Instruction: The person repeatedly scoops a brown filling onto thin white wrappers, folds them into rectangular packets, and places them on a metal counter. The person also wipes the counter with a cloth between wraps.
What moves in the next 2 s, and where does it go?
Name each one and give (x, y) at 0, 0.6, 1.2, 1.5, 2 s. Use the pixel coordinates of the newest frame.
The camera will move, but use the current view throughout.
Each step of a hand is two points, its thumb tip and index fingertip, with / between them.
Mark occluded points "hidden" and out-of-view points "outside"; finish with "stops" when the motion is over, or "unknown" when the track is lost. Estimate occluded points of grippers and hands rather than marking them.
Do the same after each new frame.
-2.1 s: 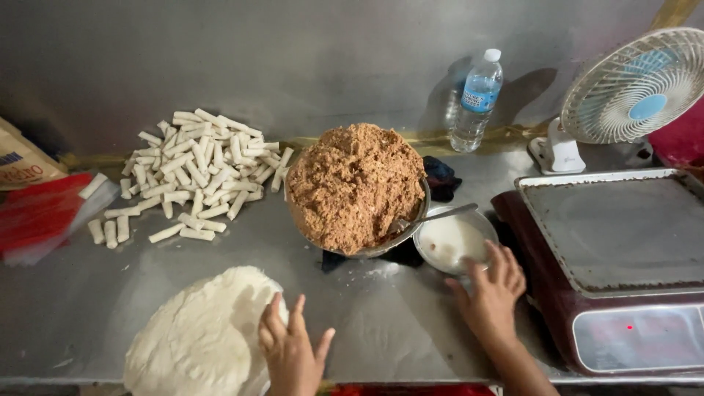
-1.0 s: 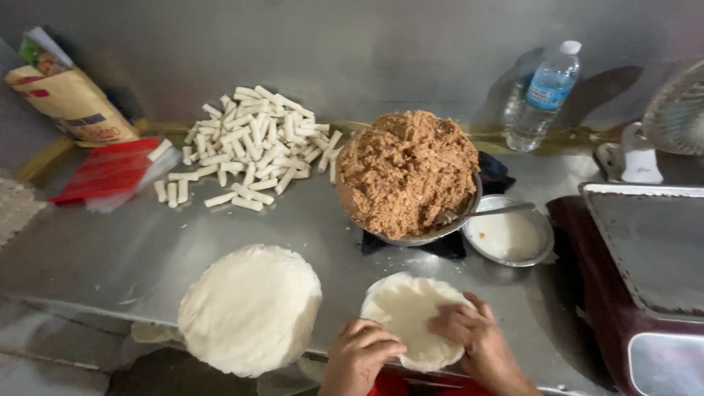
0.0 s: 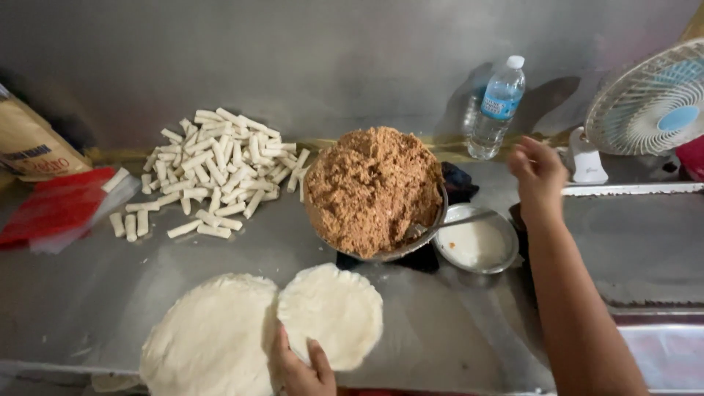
small stack of white wrappers: (330, 317) (334, 332) (306, 305) (222, 330) (217, 333)
black wiping cloth: (458, 181) (460, 203) (475, 298) (448, 327) (376, 337)
left hand: (312, 342)/(277, 330) (311, 342)/(284, 330) (284, 324)/(261, 301) (188, 351)/(144, 346) (180, 360)/(135, 364)
right hand: (514, 161)/(512, 164) (450, 206)/(439, 195) (514, 291)/(504, 281) (441, 335)/(425, 310) (357, 349)/(353, 336)

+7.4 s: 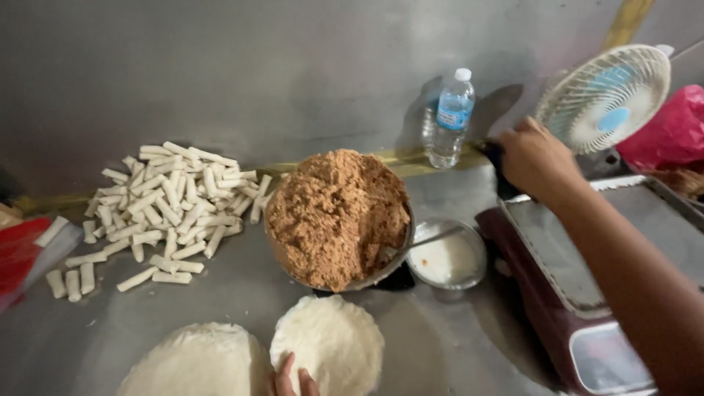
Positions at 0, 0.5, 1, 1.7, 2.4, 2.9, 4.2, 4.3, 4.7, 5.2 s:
small stack of white wrappers: (327, 346) (332, 346) (337, 345) (409, 347) (401, 352) (377, 359) (381, 364) (383, 366) (329, 374) hidden
thin white wrapper: hidden hidden hidden hidden hidden hidden hidden hidden (402, 354) (388, 343)
right hand: (504, 151)/(499, 147) (434, 197)/(409, 201) (423, 190)/(406, 192) outside/(381, 366) (389, 351)/(392, 357) (443, 386)/(458, 330) (406, 327)/(404, 328) (395, 340)/(403, 310) (407, 311)/(403, 318) (397, 286)/(395, 282)

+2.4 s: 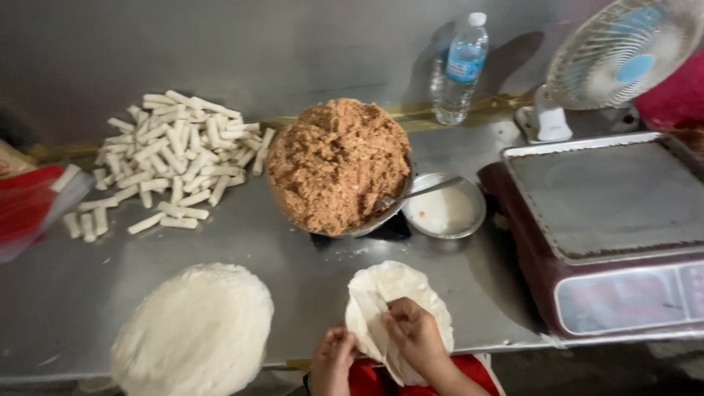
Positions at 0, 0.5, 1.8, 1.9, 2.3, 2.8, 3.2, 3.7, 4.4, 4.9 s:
small stack of white wrappers: (398, 317) (375, 322) (378, 326) (380, 329) (329, 334) hidden hidden hidden hidden hidden
thin white wrapper: hidden hidden hidden hidden (398, 319) (383, 308) (383, 308) (383, 308) (375, 316) (370, 327)
left hand: (352, 332)/(354, 332) (337, 327)/(343, 329) (336, 324)/(338, 317) (351, 327)/(351, 321) (288, 328)/(289, 320) (338, 285)/(336, 274) (337, 242)/(323, 239) (339, 247)/(319, 230) (373, 353)/(355, 338) (334, 312)/(336, 305)
right hand: (386, 315)/(389, 320) (436, 349)/(455, 298) (404, 294)/(402, 294) (393, 305)/(402, 277) (406, 279)/(402, 285) (397, 254)/(396, 250) (381, 224)/(375, 230) (381, 213)/(379, 222) (374, 345)/(372, 349) (380, 306)/(380, 307)

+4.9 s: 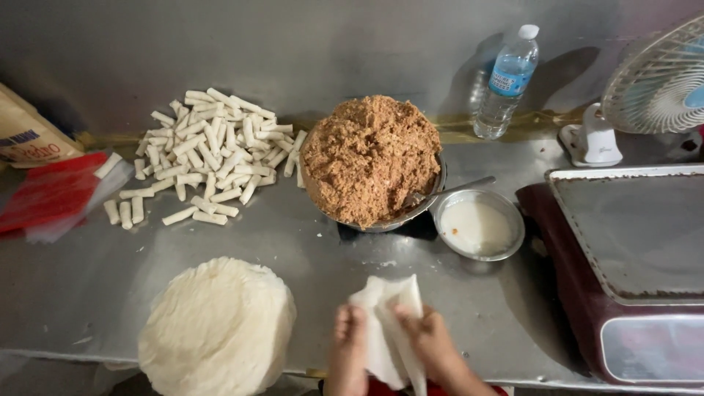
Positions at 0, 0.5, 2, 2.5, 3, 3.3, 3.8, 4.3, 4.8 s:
metal fork: (447, 191) (447, 191) (442, 186) (427, 177) (430, 203) (414, 316) (431, 327) (408, 322) (408, 255)
thin white wrapper: (388, 328) (405, 367) (414, 323) (412, 326) (410, 326) (405, 321) stops
left hand: (352, 310)/(353, 304) (376, 378)/(392, 350) (408, 375)/(410, 362) (412, 386)/(408, 374) (406, 369)/(398, 343) (410, 340)/(396, 295) (412, 352)/(387, 288) (404, 353)/(359, 293) (409, 362)/(367, 309)
right hand: (398, 308)/(398, 309) (426, 360)/(393, 354) (466, 192)/(450, 187) (444, 180)/(433, 176) (464, 197)/(444, 211) (446, 296)/(429, 308) (468, 318)/(449, 323) (443, 328)/(423, 320) (457, 280)/(438, 265)

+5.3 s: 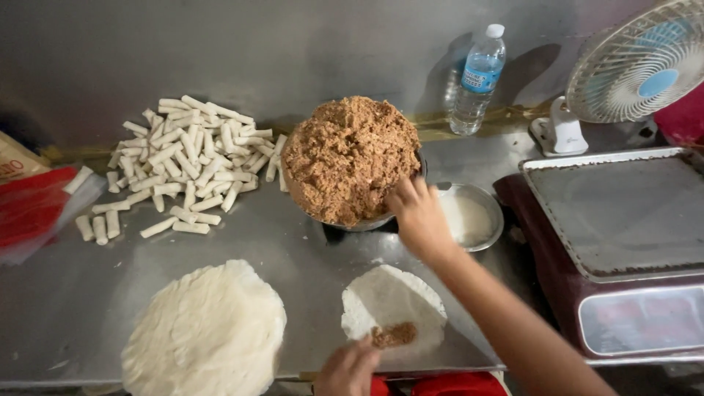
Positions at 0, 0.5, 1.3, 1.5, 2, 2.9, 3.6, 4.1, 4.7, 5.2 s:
metal fork: (391, 189) (420, 186) stops
thin white wrapper: (394, 317) (395, 313) (379, 314) (386, 311) (387, 306) (382, 301) (377, 288) (375, 282) (356, 360) hidden
left hand: (376, 363)/(373, 349) (379, 348)/(388, 320) (361, 352)/(355, 349) (380, 347)/(375, 342) (386, 322)/(384, 324) (377, 325)/(377, 306) (362, 292)/(370, 286) (374, 293)/(367, 268) (330, 346)/(343, 338) (262, 349)/(247, 341)
right hand: (403, 209)/(390, 202) (394, 339)/(388, 325) (393, 361)/(378, 335) (415, 350)/(396, 325) (402, 324)/(398, 319) (391, 314)/(392, 306) (390, 289)/(383, 279) (393, 272)/(384, 262) (414, 314)/(408, 319) (424, 299)/(416, 307)

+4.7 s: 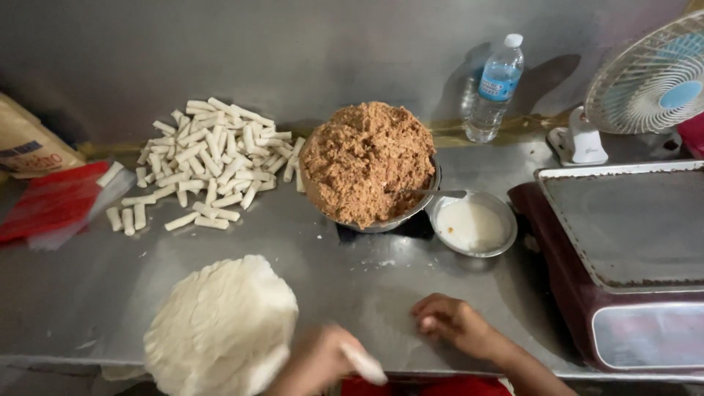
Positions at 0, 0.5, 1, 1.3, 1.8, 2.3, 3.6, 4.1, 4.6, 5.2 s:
metal fork: (433, 192) (433, 192) (433, 192) (433, 192) (433, 192) (433, 192) (425, 199) (421, 322) (430, 332) (429, 317)
thin white wrapper: hidden (234, 318) (398, 346) (410, 292) (400, 324) (405, 326) (409, 336) (405, 331) (400, 329) (401, 325)
left hand: (339, 349)/(352, 341) (274, 347)/(260, 338) (370, 318)/(358, 320) (350, 307)/(370, 290) (416, 355)/(397, 351) (400, 358)/(404, 353) (408, 371)/(404, 371) (408, 356)/(390, 315) (403, 352)/(384, 298) (405, 361)/(367, 301)
right hand: (424, 322)/(418, 326) (435, 309)/(427, 316) (407, 323)/(407, 315) (466, 283)/(451, 283) (434, 297)/(412, 273) (416, 275)/(384, 263) (452, 201)/(442, 210) (459, 301)/(445, 312) (477, 327)/(453, 330) (474, 325)/(457, 322)

